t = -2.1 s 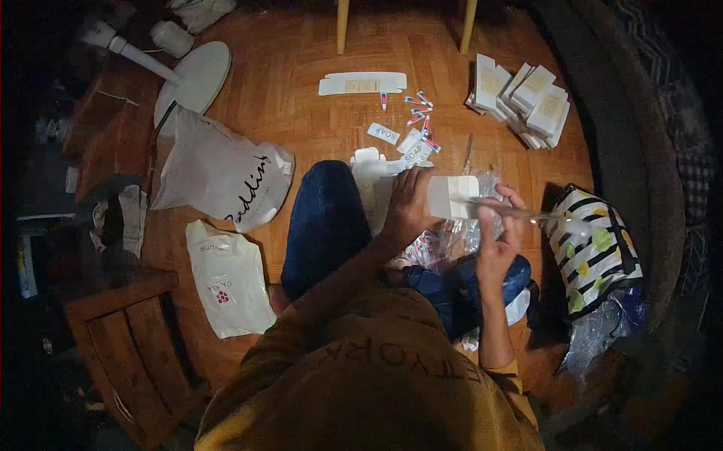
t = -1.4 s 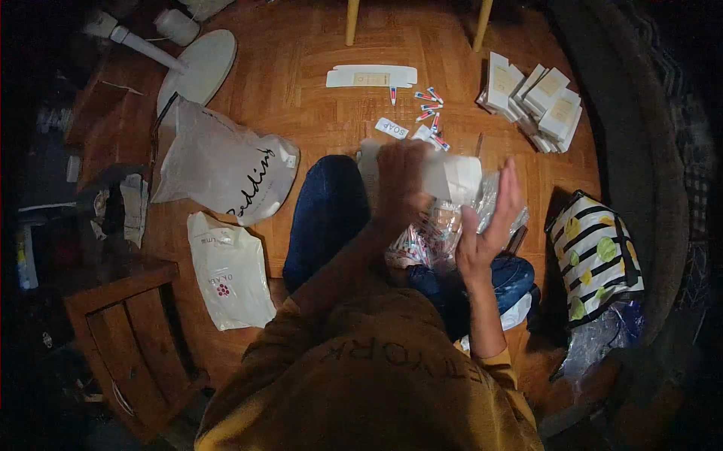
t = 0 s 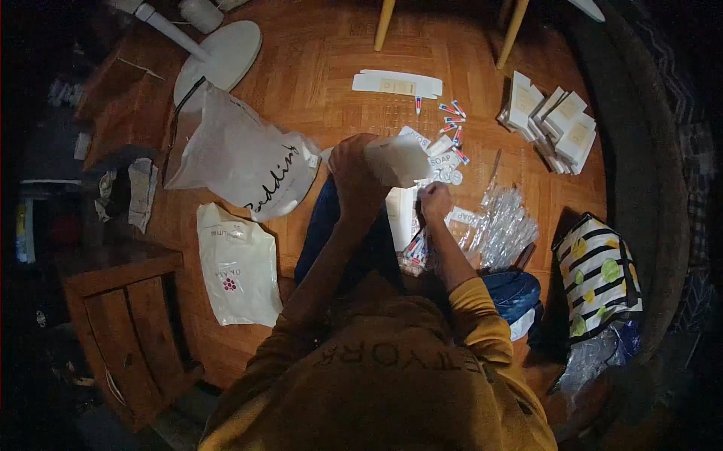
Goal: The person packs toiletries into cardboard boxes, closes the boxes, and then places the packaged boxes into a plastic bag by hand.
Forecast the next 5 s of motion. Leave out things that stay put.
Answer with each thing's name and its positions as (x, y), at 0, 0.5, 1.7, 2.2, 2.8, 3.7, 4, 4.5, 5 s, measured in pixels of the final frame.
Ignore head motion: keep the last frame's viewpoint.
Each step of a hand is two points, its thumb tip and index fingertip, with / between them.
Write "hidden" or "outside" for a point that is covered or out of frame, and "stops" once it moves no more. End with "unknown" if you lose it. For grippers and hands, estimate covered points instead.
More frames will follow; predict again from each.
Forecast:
white cardboard kit box with tan label: (384, 160) (373, 159) (394, 177) (371, 172) (385, 176) (402, 206) (391, 208) (397, 216) (398, 216)
clear bag of mini toothpaste tubes: (419, 246) (424, 240) (477, 252) (466, 249) stops
flat white sachet: hidden hidden hidden hidden (489, 198) (471, 232) (452, 236) (454, 236) (462, 229)
left hand: (397, 165)/(373, 140) (381, 164)/(357, 138) (406, 186)/(382, 155) (385, 179)/(359, 150) (407, 184)/(395, 151) (430, 213)/(439, 193) (414, 225)/(427, 196) (421, 230)/(436, 208) (424, 224)/(431, 198)
right hand: (428, 190)/(433, 189) (431, 183)/(438, 159) (477, 248)/(480, 242) (428, 197)/(439, 191) (488, 203)/(489, 192) (467, 225)/(467, 216) (446, 235)/(442, 223) (445, 229)/(437, 236) (469, 231)/(472, 225)

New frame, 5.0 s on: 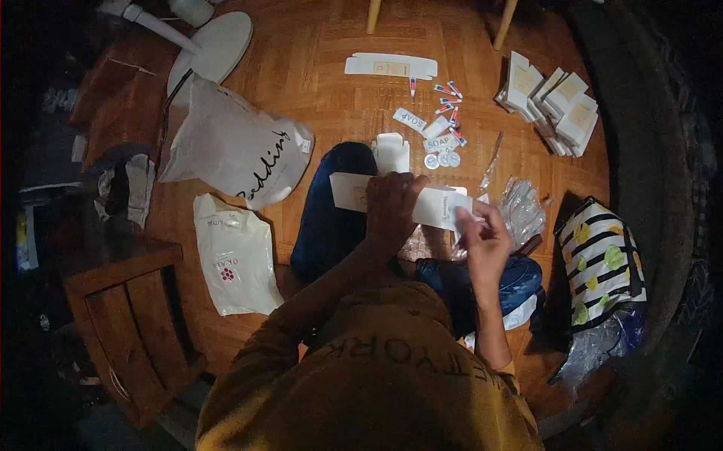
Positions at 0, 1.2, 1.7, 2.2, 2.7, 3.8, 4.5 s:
white cardboard kit box with tan label: (390, 198) (407, 151) (429, 149) (435, 161) (429, 158) (439, 162) (452, 177)
small white soap packet: hidden hidden (514, 190) (448, 194) hidden hidden hidden
left hand: (418, 206)/(423, 178) (424, 157)/(395, 123) (450, 158)/(416, 118) (456, 168)/(419, 130) (444, 156)/(407, 130) (458, 161)/(416, 127) (453, 185)/(435, 158)
right hand: (464, 213)/(467, 206) (458, 147)/(459, 135) (517, 202)/(555, 207) (437, 209)/(465, 208) (487, 204)/(487, 188) (453, 233)/(485, 248) (446, 211)/(459, 190)

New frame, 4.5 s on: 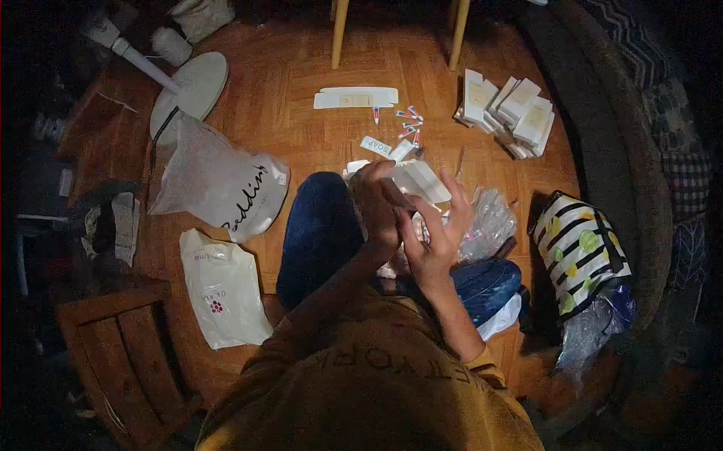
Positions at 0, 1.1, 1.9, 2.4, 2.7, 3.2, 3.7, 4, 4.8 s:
white cardboard kit box with tan label: (409, 184) (397, 265) (399, 270) (398, 273) (398, 274) (411, 263) (385, 216) (468, 77) (480, 95)
flat unfolded white box: (357, 180) (357, 180) (357, 180) (357, 180) (357, 180) (357, 180) (357, 180) (357, 180) (369, 201)
left hand: (412, 191)/(392, 169) (396, 219)/(393, 217) (405, 221)/(404, 219) (405, 224)/(401, 224) (388, 233)/(393, 229) (415, 278)/(412, 264) (397, 217)/(405, 201) (348, 163)/(332, 144) (383, 193)/(359, 158)
right hand: (407, 214)/(415, 192) (429, 217)/(425, 206) (427, 226)/(419, 225) (425, 229)/(421, 230) (419, 240)/(415, 232) (439, 241)/(443, 226) (422, 224)/(407, 193) (463, 100)/(477, 82) (422, 217)/(444, 195)

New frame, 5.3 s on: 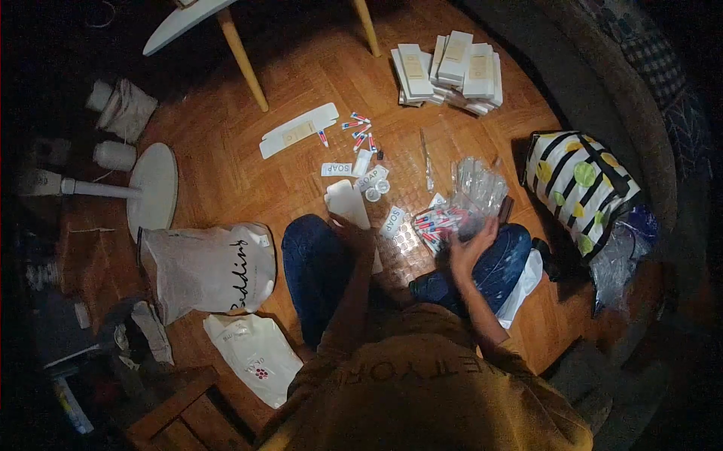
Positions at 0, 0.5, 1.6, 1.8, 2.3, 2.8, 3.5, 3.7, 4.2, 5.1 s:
clear bag of mini toothpaste tubes: (438, 224) (413, 227) (423, 234) (417, 235) (389, 208) (387, 203) stops
flat unfolded white box: (352, 218) (360, 219) (283, 195) stops
white plastic laundry bag: (521, 288) (521, 288) (521, 288) (521, 288) (519, 289) (533, 269) (472, 268) (442, 269) (345, 229) (438, 215)
left hand: (378, 223)/(329, 215) (374, 220)/(330, 203) (429, 230)/(418, 215) (414, 212)/(411, 208) (381, 221)/(370, 203) (441, 254)/(446, 240) (415, 256)/(423, 237) (426, 255)/(443, 259) (332, 240)/(335, 230) (356, 223)/(355, 220)
right hand: (449, 231)/(485, 214) (424, 243)/(428, 240) (447, 236)/(449, 230) (450, 223)/(454, 219) (498, 305)/(512, 300) (535, 292)/(527, 286) (494, 269)/(486, 260) (465, 270)/(456, 258) (385, 220)/(395, 199) (501, 240)/(496, 232)

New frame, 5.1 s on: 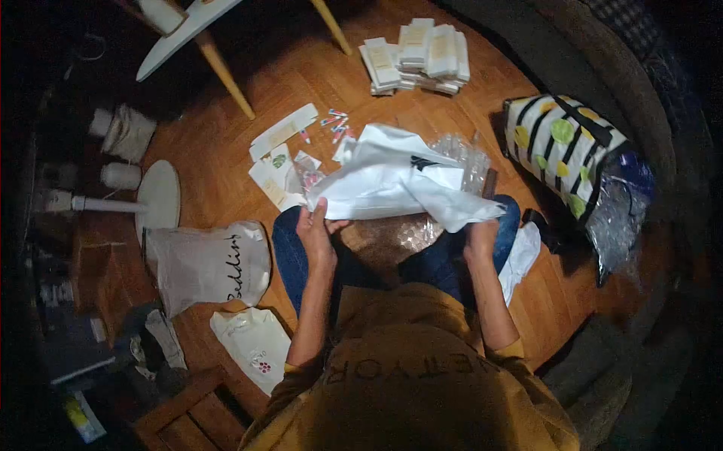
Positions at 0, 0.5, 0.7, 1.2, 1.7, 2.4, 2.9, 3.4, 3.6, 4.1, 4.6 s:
white plastic laundry bag: (395, 180) (431, 210) (442, 217) (423, 226) (434, 162) (415, 177) (368, 213) (403, 184) (395, 187) (384, 177) (363, 202)
left hand: (321, 198)/(323, 197) (388, 212)/(338, 174) (402, 197)/(387, 176) (317, 169)/(327, 174) (420, 213)/(393, 167) (334, 209)/(314, 178) (273, 173)/(290, 165) (376, 171)/(368, 152) (326, 148)/(344, 147) (309, 156)/(331, 151) (304, 206)/(285, 194)
right hand: (476, 205)/(470, 198) (440, 191)/(443, 173) (470, 171)/(474, 157) (483, 172)/(479, 169) (402, 184)/(406, 183) (502, 169)/(499, 169) (454, 187)/(441, 185) (428, 137)/(406, 141) (464, 188)/(466, 172) (465, 156)/(466, 149) (402, 217)/(420, 192)

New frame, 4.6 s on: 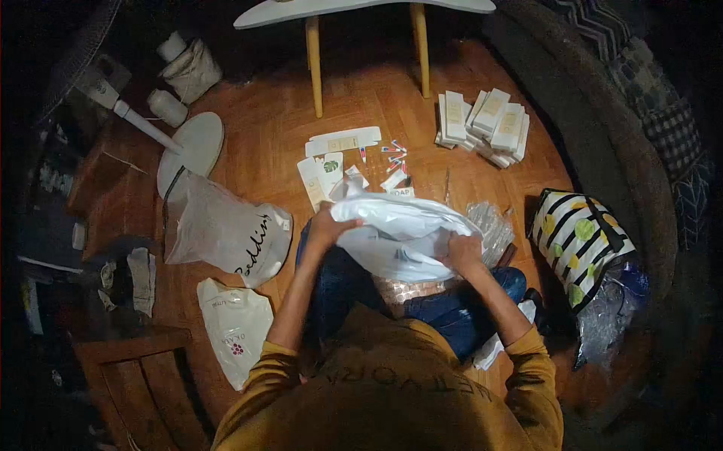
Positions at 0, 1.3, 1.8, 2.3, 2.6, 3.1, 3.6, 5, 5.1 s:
white plastic laundry bag: (404, 235) (402, 252) (427, 250) (430, 251) (434, 255) (437, 254) (436, 245) stops
stack of closed white boxes: hidden (508, 127) (508, 127) (508, 127) (508, 127) (508, 125) (511, 126) (457, 176) (460, 178)
left hand: (357, 217)/(341, 199) (384, 235)/(390, 223) (429, 242)/(431, 238) (423, 233)/(416, 219) (417, 262)/(413, 233) (439, 252)/(435, 236) (446, 234)/(447, 217) (443, 161)/(437, 148) (442, 170)/(443, 155)
right hand: (432, 260)/(453, 244) (427, 250)/(424, 229) (444, 250)/(438, 226) (441, 238)/(439, 226) (455, 260)/(443, 239) (505, 125)/(512, 124) (507, 124)/(506, 128) (470, 195)/(477, 164) (464, 193)/(468, 164)

